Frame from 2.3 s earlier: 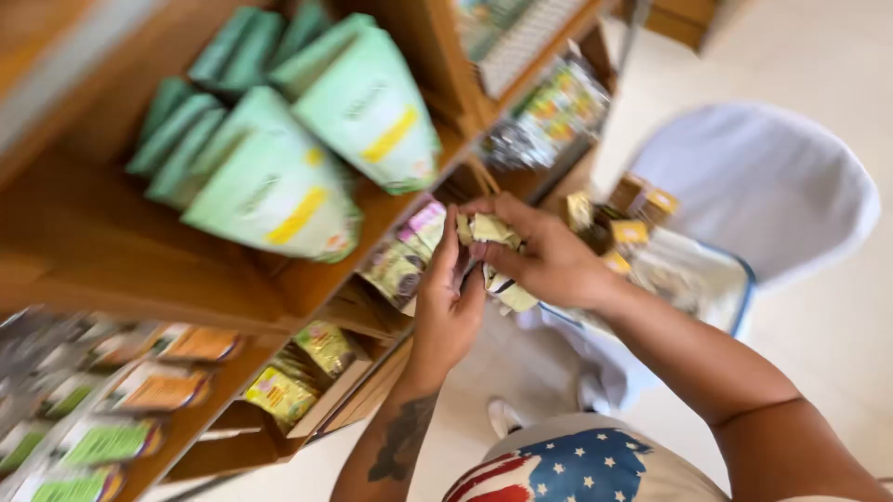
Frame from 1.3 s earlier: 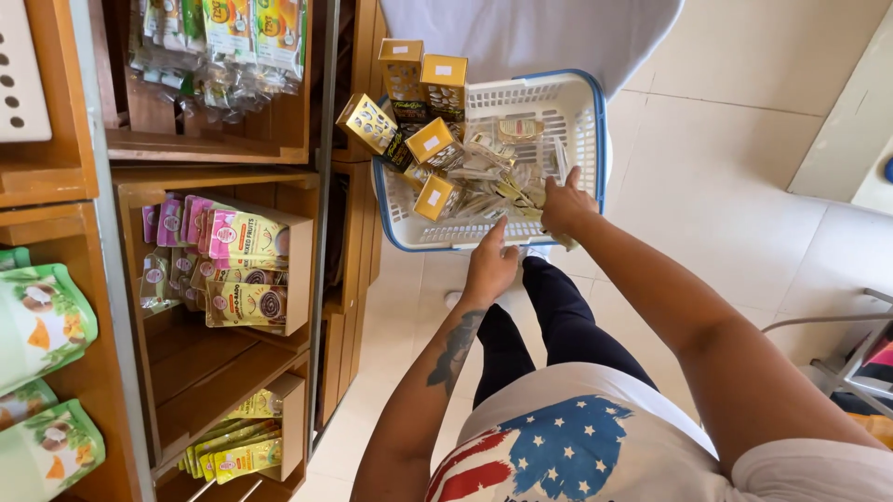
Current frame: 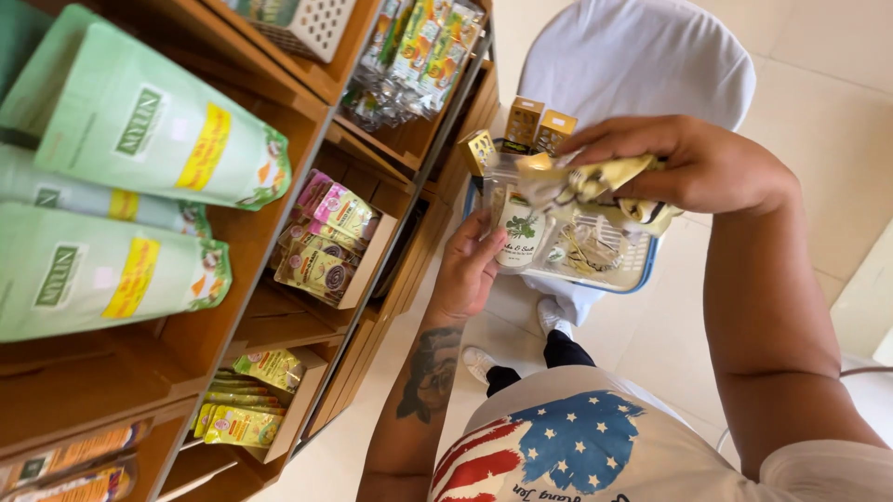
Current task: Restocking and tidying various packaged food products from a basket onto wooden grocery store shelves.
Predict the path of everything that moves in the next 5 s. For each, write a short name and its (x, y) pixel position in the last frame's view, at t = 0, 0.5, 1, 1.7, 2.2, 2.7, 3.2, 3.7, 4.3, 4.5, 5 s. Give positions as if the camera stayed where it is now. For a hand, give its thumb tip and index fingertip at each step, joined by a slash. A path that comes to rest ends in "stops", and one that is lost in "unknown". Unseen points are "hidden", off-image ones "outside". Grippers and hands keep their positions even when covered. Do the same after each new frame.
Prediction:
pale yellow striped cloth: (614, 188) (509, 247) (409, 286) (453, 265) (268, 356) hidden hidden outside outside outside outside
clear Herbs & Salt pouch: (519, 220) (455, 244) (418, 240) (358, 281) outside hidden hidden hidden outside outside outside
left hand: (500, 239)/(505, 215) (435, 261)/(428, 232) (424, 289)/(415, 252) (373, 305)/(347, 267) (106, 437)/(40, 361) unknown
right hand: (630, 199)/(572, 166) (546, 276)/(491, 264) (450, 292)/(384, 296) (450, 269)/(427, 218) (214, 332)/(174, 313) unknown

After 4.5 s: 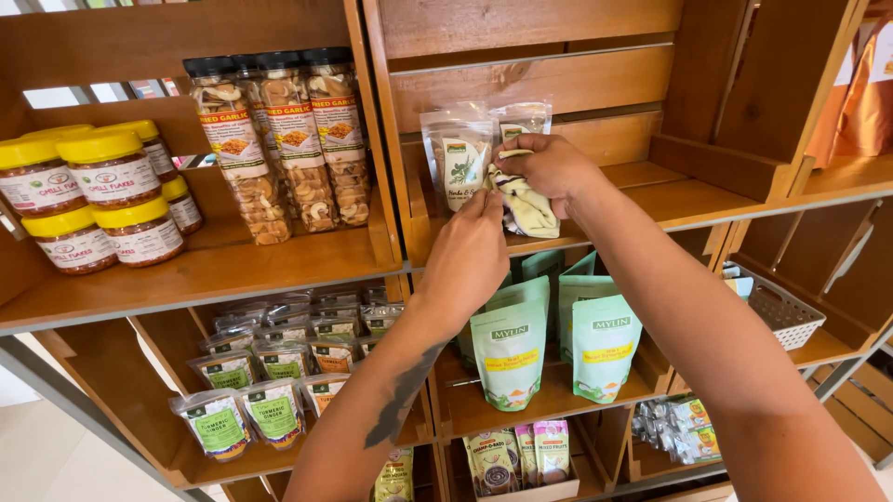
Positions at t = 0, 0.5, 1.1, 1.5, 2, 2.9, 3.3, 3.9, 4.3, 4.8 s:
pale yellow striped cloth: (525, 199) (611, 272) outside outside outside outside outside outside outside outside
clear Herbs & Salt pouch: hidden hidden hidden hidden hidden hidden outside outside outside (666, 500)
left hand: (493, 230)/(497, 194) (572, 302)/(570, 247) outside outside outside outside outside outside outside outside/(654, 490)
right hand: (504, 164)/(500, 151) (606, 233)/(599, 208) outside outside outside outside outside outside outside outside

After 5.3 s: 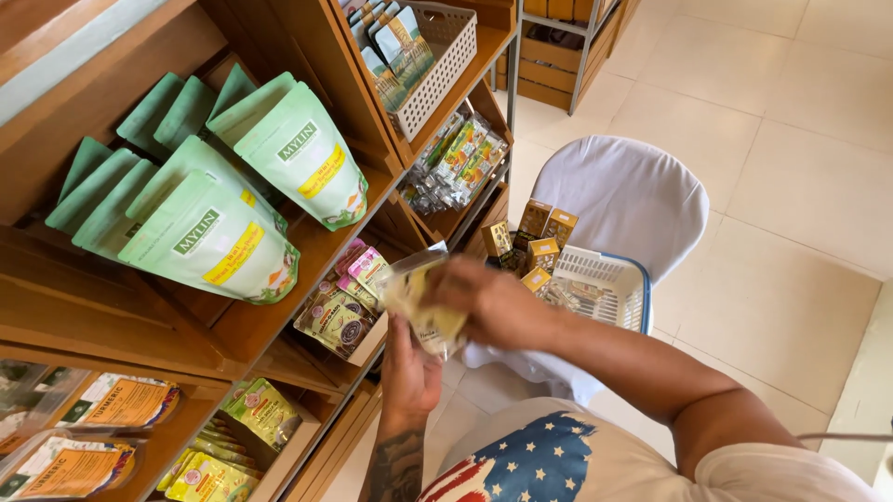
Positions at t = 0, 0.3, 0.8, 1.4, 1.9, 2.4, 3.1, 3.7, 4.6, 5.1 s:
pale yellow striped cloth: (430, 304) (414, 334) (406, 287) (384, 302) (407, 283) (437, 353) (481, 258) (420, 303) (431, 251) (417, 309)
clear Herbs & Salt pouch: (419, 300) (422, 297) (439, 328) (430, 334) (425, 330) (399, 303) (399, 300) (380, 307) (396, 289) (371, 315)
left hand: (395, 315)/(416, 291) (390, 314)/(422, 290) (443, 335)/(430, 294) (431, 342)/(413, 298) (400, 324)/(411, 293) (362, 323)/(384, 288) (397, 306)/(374, 281) (422, 343)/(364, 270) (373, 317)/(370, 288) (358, 355)/(349, 298)
right hand: (462, 320)/(424, 303) (449, 360)/(404, 350) (434, 279)/(392, 269) (423, 308)/(383, 297) (434, 289)/(396, 279) (477, 349)/(431, 366) (492, 275)/(460, 246) (389, 295)/(385, 287) (454, 258)/(413, 264) (393, 356)/(397, 313)

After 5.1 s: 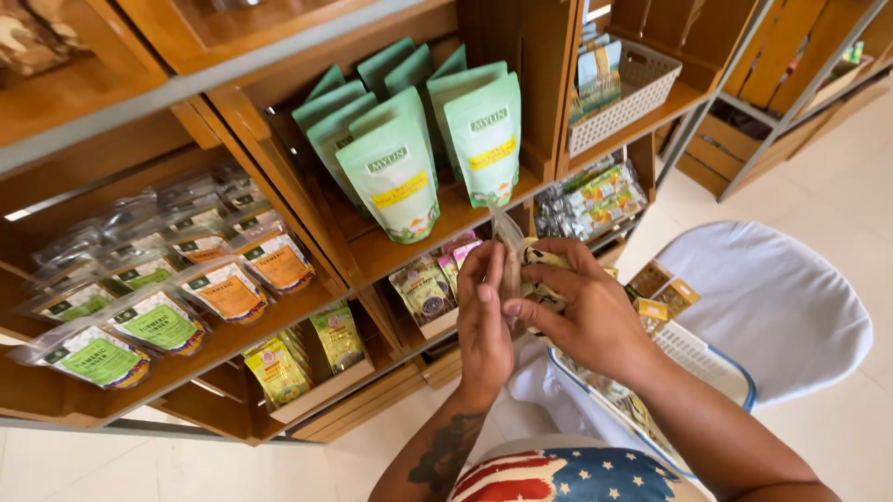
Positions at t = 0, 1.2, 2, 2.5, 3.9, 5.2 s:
pale yellow striped cloth: (544, 279) (493, 54) outside outside outside outside
clear Herbs & Salt pouch: (508, 265) outside outside outside outside outside
left hand: (490, 289)/(499, 242) (359, 68)/(324, 11) (298, 19)/outside (316, 14)/outside (342, 3)/outside outside
right hand: (510, 307)/(523, 276) outside outside outside outside outside

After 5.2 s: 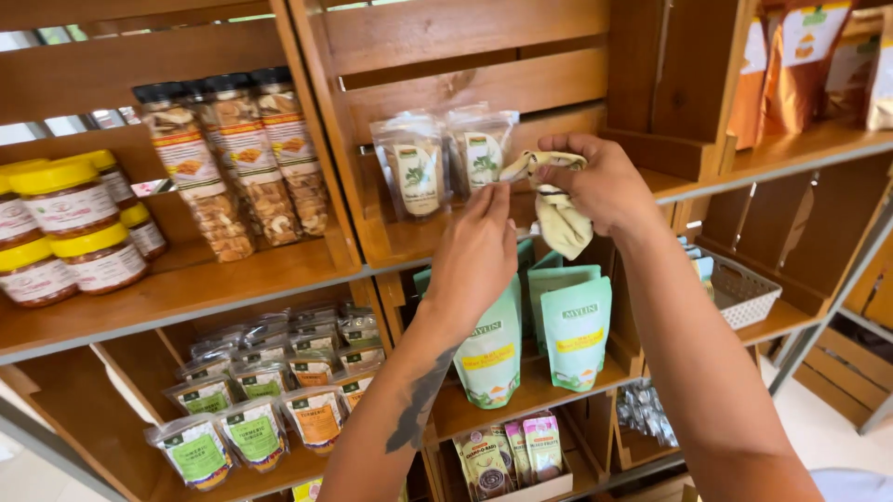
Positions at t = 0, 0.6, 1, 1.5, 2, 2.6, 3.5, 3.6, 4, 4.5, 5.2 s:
pale yellow striped cloth: (557, 206) (691, 471) outside outside outside outside outside outside outside outside (690, 485)
left hand: (505, 227)/(504, 184) (664, 456)/(685, 423) outside outside outside outside outside/(637, 497) outside/(614, 480) outside/(552, 466) outside/(570, 484) outside/(556, 493)
right hand: (533, 178)/(541, 147) (675, 435)/(678, 409) outside outside outside outside outside/(753, 491) outside/(762, 493) outside outside (671, 482)/(669, 463)

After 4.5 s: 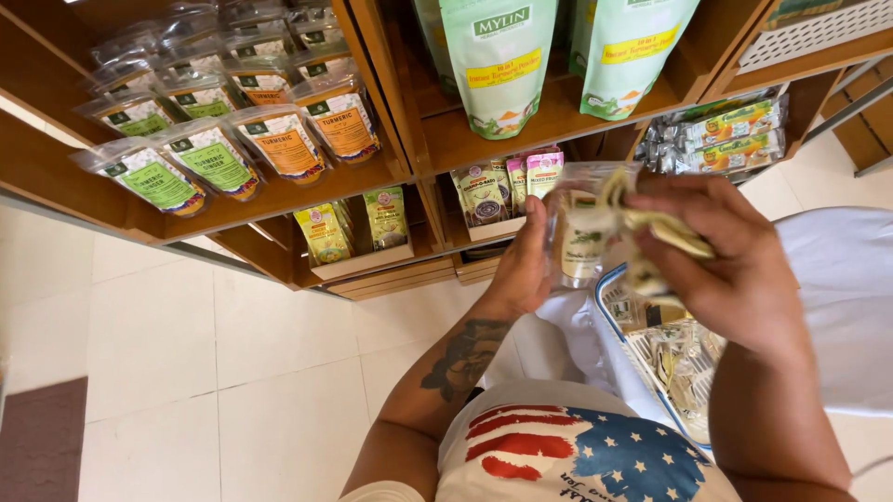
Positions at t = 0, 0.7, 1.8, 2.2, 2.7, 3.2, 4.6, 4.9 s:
pale yellow striped cloth: (659, 240) (776, 150) (678, 268) (638, 282) (571, 268) (599, 238) outside outside
clear Herbs & Salt pouch: (587, 227) (578, 227) (569, 218) (595, 239) (536, 273) (541, 267) outside outside
left hand: (529, 202)/(584, 184) (563, 227)/(569, 189) (554, 215)/(562, 185) (583, 214)/(582, 184) (511, 229)/(543, 202) (510, 224)/(552, 197) outside outside
right hand: (642, 244)/(634, 203) (744, 152)/(759, 122) (688, 282)/(657, 236) (617, 259)/(625, 225) (580, 282)/(570, 243) (592, 239)/(591, 194) outside outside

